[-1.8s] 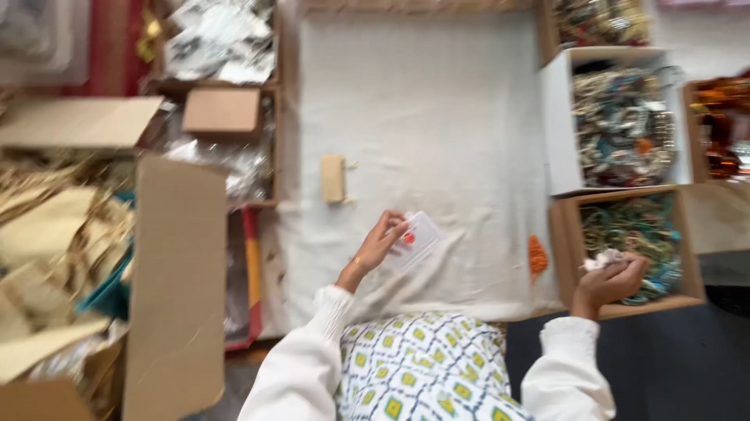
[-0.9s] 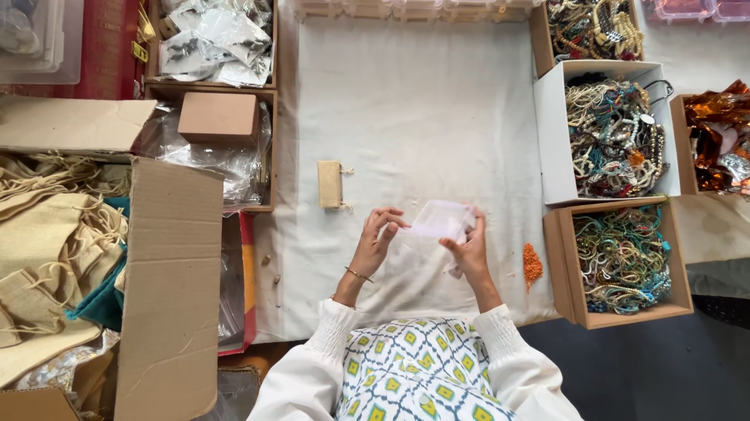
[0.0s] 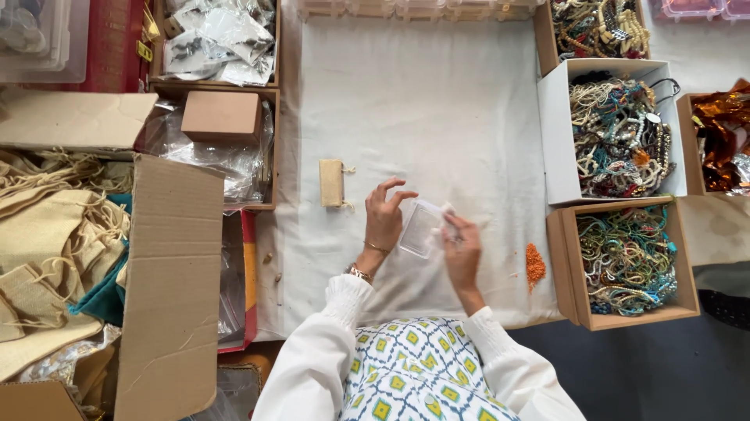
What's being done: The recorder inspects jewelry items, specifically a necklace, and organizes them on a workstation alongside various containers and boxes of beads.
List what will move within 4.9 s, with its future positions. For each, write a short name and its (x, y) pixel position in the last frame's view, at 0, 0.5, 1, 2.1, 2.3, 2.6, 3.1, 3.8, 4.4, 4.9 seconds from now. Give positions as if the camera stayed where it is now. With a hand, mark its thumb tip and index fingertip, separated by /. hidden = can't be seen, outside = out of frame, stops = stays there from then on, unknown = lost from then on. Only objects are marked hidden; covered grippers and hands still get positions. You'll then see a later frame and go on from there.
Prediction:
clear plastic box with red sticker: (423, 228) (416, 222) (413, 201) (419, 193) stops
small pink cloth: (446, 228) (421, 228) (406, 220) (411, 211) (401, 213) (425, 208) (425, 206) (406, 214) (433, 204) hidden
left hand: (391, 207)/(412, 194) (420, 265)/(403, 243) (405, 241)/(395, 201) (404, 234)/(397, 209) (400, 227)/(398, 207) (406, 235)/(396, 208) stops
right hand: (443, 230)/(446, 215) (423, 242)/(423, 231) (395, 251)/(402, 221) (407, 239)/(422, 214) (395, 228)/(401, 223) (429, 215)/(435, 212) (416, 220)/(427, 213) (411, 218)/(408, 212) (435, 210)/(433, 204) (428, 207)/(425, 201)

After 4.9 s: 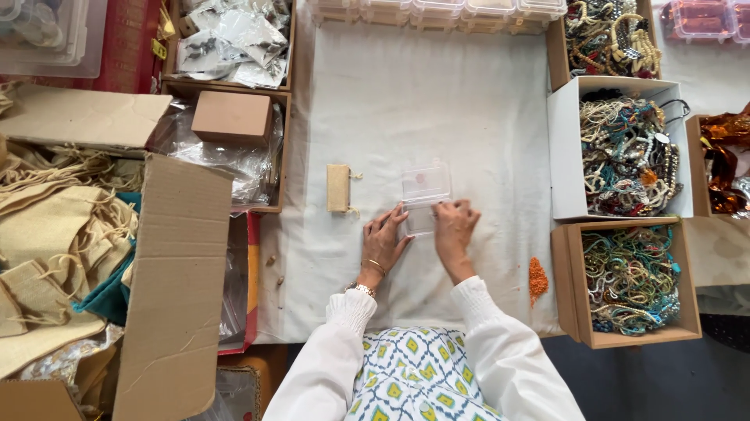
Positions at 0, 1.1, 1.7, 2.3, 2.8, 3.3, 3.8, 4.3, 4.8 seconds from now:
folded beige drawstring pouch: (339, 187) (339, 187) (339, 187) (339, 187) (339, 187) (339, 187) (358, 191) (366, 196) (358, 194)
left hand: (412, 239)/(404, 211) (413, 240)/(405, 208) (410, 243)/(405, 209) (411, 242)/(404, 210) (412, 240)/(405, 208) (342, 202)/(338, 197) (363, 208)/(354, 196) (364, 215)/(360, 207) (355, 199)/(344, 193)
right hand: (435, 213)/(432, 207) (430, 214)/(424, 207) (415, 220)/(410, 214) (419, 222)/(413, 221) (486, 208)/(492, 193) (433, 238)/(445, 214) stops

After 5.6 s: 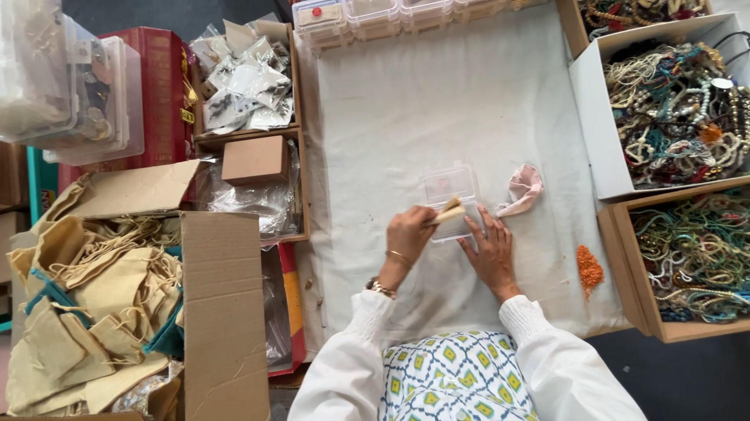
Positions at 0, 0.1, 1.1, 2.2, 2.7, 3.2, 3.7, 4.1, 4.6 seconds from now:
folded beige drawstring pouch: (445, 213) (461, 217) (457, 220) (444, 212) (444, 212) (444, 212) (444, 212) (451, 217) (451, 218)
left hand: (437, 225)/(433, 215) (448, 227)/(448, 217) (452, 230)/(452, 219) unknown
right hand: (458, 239)/(467, 216) (461, 239)/(474, 217) (463, 239)/(478, 231) (453, 229)/(457, 216) (450, 228)/(457, 216) (454, 231)/(460, 218) (458, 236)/(464, 223) stops

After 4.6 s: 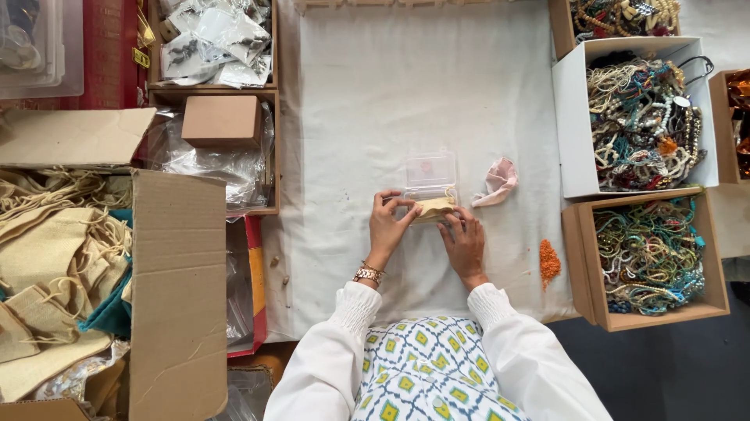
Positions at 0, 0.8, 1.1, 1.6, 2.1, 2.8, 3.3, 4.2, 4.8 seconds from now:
left hand: (419, 209)/(410, 203) (412, 208)/(398, 192) (412, 209)/(399, 194) (411, 210)/(405, 199) (413, 210)/(401, 197) (411, 208)/(400, 193) (407, 200)/(401, 192) (429, 211)/(429, 188) (432, 184)/(423, 173)
right hand: (440, 226)/(447, 213) (444, 208)/(450, 206) (444, 200)/(455, 188) (446, 199)/(451, 196) (449, 194)/(455, 184) (458, 194)/(456, 184) (462, 195)/(454, 185) (475, 187)/(465, 179) (451, 200)/(447, 191)

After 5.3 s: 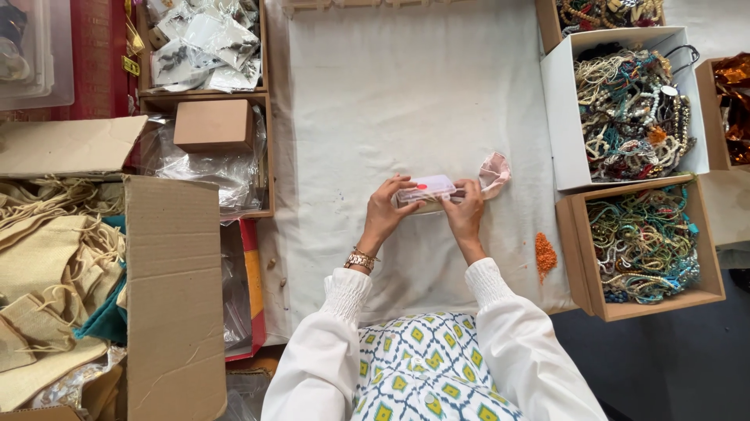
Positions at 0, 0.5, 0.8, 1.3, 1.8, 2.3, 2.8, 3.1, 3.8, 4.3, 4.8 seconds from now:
small pink cloth: (495, 174) (495, 174) (495, 174) (495, 174) (493, 168) (457, 193) (440, 185) (438, 185) (416, 202) (414, 206) hidden
left hand: (422, 204)/(415, 185) (418, 216)/(420, 192) (419, 216)/(421, 193) (421, 223)/(422, 194) (419, 221)/(398, 177) (417, 218)/(396, 177) (416, 220)/(399, 177) (415, 220)/(398, 180) (408, 215)/(399, 181) (413, 220)/(397, 180) (414, 221)/(396, 180)
right hand: (438, 193)/(453, 183) (449, 193)/(447, 178) (445, 192)/(448, 179) (444, 194)/(448, 179) (472, 179)/(483, 162) (453, 189)/(459, 177) (401, 226)/(428, 181) (408, 227)/(425, 180) (388, 246)/(410, 197) (396, 253)/(410, 202) (394, 236)/(412, 183)

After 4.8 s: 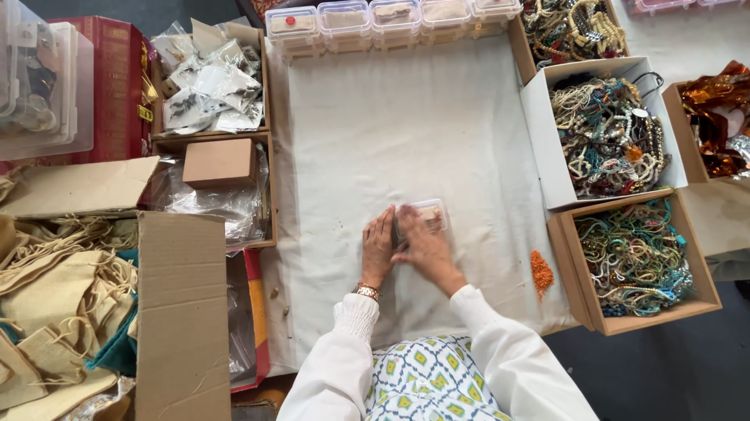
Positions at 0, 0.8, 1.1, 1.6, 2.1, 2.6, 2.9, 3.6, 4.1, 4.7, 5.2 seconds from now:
clear plastic box with red sticker: (422, 219) (423, 219) (420, 221) (422, 220) (423, 222) (420, 219) (416, 219) (388, 193) (321, 48) (302, 27) (305, 24)
small pink cloth: hidden hidden hidden hidden (478, 241) (492, 226) stops
left hand: (409, 244)/(390, 206) (402, 235)/(392, 206) (414, 242)/(392, 205) (412, 246)/(393, 206) (417, 244)/(393, 206) (413, 244)/(407, 212) (415, 243)/(403, 216) (388, 209)/(389, 188) (306, 60)/(310, 43) (294, 47)/(297, 24) (320, 54)/(308, 16)
right hand: (389, 259)/(405, 207) (384, 262)/(402, 213) (411, 244)/(425, 204) (398, 252)/(413, 210) (481, 233)/(488, 213) (427, 245)/(419, 219) (424, 237)/(417, 219) (421, 222)/(435, 197) (441, 219)/(453, 196) (445, 221)/(457, 199) (447, 219)/(460, 196)

